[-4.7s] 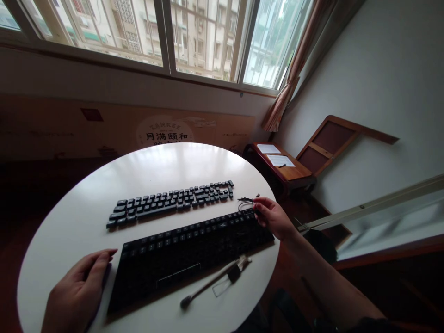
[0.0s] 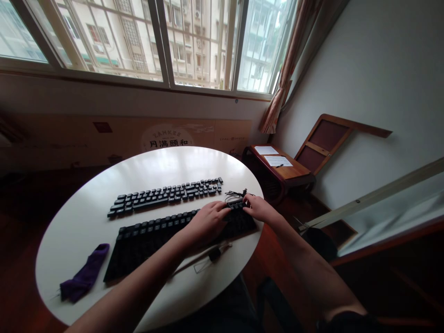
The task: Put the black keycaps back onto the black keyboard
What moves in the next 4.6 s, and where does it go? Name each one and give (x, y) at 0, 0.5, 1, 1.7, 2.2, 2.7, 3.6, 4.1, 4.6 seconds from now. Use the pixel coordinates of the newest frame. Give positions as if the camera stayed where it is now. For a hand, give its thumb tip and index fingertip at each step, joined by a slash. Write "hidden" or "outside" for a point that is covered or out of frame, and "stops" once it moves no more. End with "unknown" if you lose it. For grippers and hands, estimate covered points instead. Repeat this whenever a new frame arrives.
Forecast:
black keycap puller with wire loop: (214, 254) (214, 254) (214, 254) (214, 254) (214, 254) (214, 254) (223, 261) (263, 201) (259, 194)
left hand: (223, 220)/(230, 210) (237, 218)/(241, 206) stops
right hand: (245, 208)/(244, 204) (244, 207)/(244, 206) (245, 208)/(245, 205) (244, 209)/(248, 209) (244, 210)/(250, 208) (225, 250)/(225, 250) (226, 257)/(228, 255) (257, 200)/(255, 202) (248, 195)/(252, 200)

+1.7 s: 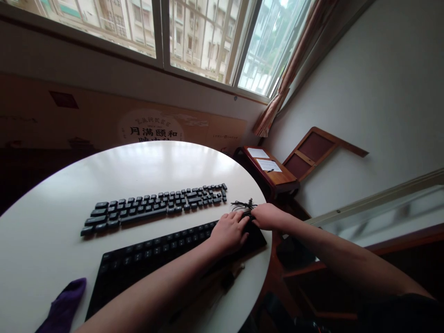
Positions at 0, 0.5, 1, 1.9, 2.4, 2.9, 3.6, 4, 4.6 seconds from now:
black keycap puller with wire loop: (228, 281) (228, 281) (228, 281) (242, 291) (282, 219) (275, 210) (270, 213) (263, 214) (272, 221)
right hand: (253, 222)/(257, 222) (253, 224)/(259, 221) (246, 278)/(244, 277) (245, 285)/(246, 282) (275, 217)/(271, 218) (264, 210)/(264, 214) (260, 209)/(261, 216) (255, 213)/(257, 218) (263, 214)/(263, 220)

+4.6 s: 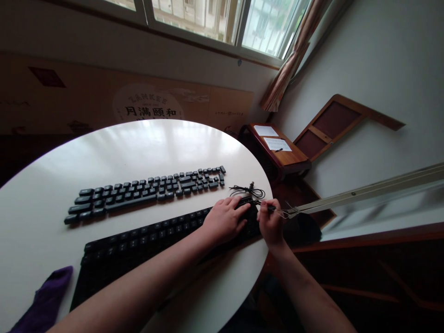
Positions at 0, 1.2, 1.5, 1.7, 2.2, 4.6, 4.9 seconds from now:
black keycap puller with wire loop: (271, 209) (224, 308) (208, 298) stops
black keycap: hidden (189, 256) (192, 273) (200, 280) (228, 275) (262, 200) (265, 204)
left hand: (247, 221)/(250, 205) (190, 253)/(192, 250) (193, 263)/(201, 268) (202, 266)/(209, 273) (233, 271)/(225, 280) (108, 271)/(113, 257) (174, 257)/(174, 242)
right hand: (262, 202)/(262, 206) (236, 297)/(229, 303) (215, 305)/(215, 299) (215, 308)/(214, 298) (226, 289)/(228, 278) (264, 204)/(259, 200) (269, 206)/(264, 201)

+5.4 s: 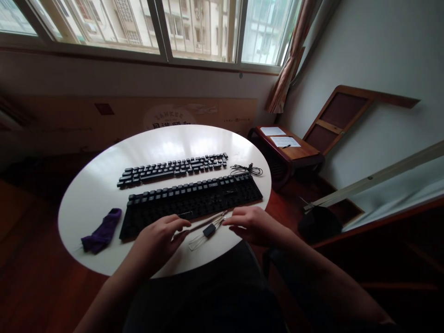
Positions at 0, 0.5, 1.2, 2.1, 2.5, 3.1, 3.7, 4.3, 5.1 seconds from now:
black keycap puller with wire loop: (209, 230) (211, 236) (264, 164) (260, 169) (257, 174) (262, 175) (254, 170) (260, 172) (264, 170)
left hand: (188, 230)/(190, 229) (191, 217)/(193, 219) (237, 187)/(245, 178) (237, 187)/(245, 179) (237, 187)/(245, 179) (238, 187)/(245, 178) (237, 188)/(244, 179) (237, 188)/(245, 179) (239, 183)/(244, 168)
right hand: (234, 225)/(225, 224) (218, 231)/(220, 236) (261, 162)/(258, 168) (254, 167)/(254, 173) (251, 172)/(251, 177) (255, 172)/(254, 177) (248, 168)/(249, 175) (254, 168)/(253, 177) (256, 165)/(254, 174)

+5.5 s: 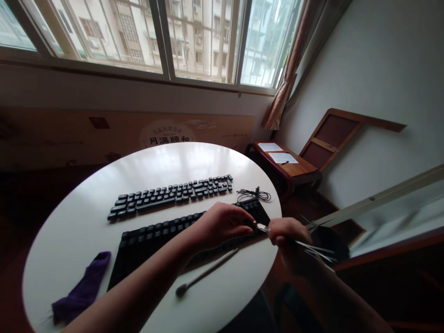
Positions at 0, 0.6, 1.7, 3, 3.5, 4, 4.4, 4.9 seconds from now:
black keycap puller with wire loop: (287, 240) (228, 282) (215, 287) stops
black keycap: (254, 226) hidden (255, 219) (258, 203) hidden hidden hidden hidden
left hand: (252, 232)/(255, 225) (225, 278)/(200, 273) (219, 253)/(213, 233) unknown
right hand: (279, 238)/(271, 244) (232, 287)/(234, 284) (254, 222)/(254, 218) (258, 204)/(257, 205) (273, 211)/(267, 196) (259, 219)/(259, 206) (264, 223)/(268, 205) (266, 223)/(268, 208)

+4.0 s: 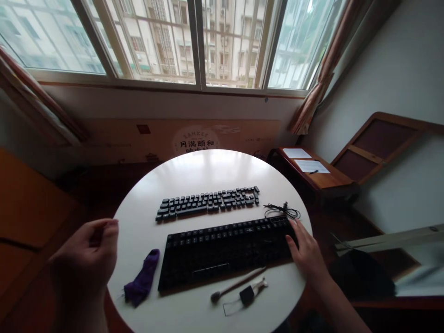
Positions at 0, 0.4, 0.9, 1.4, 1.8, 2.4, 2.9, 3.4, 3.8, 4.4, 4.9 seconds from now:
black keycap: hidden (165, 201) (166, 201) (167, 244) (168, 258) stops
left hand: (113, 226)/(111, 221) (163, 199)/(162, 198) (169, 202)/(167, 201) (168, 245)/(170, 240) (168, 262)/(172, 255) (167, 261)/(173, 252) (167, 259)/(173, 253) (165, 262)/(171, 252) (165, 262)/(170, 256) stops
right hand: (290, 237)/(289, 223) (296, 242)/(299, 223) (297, 242)/(299, 226) (294, 242)/(298, 226) (293, 243)/(299, 226) (294, 244)/(295, 226) (213, 252)/(207, 253) (173, 260)/(172, 262) (172, 260)/(170, 264) (175, 260)/(169, 259) (173, 261)/(174, 262)

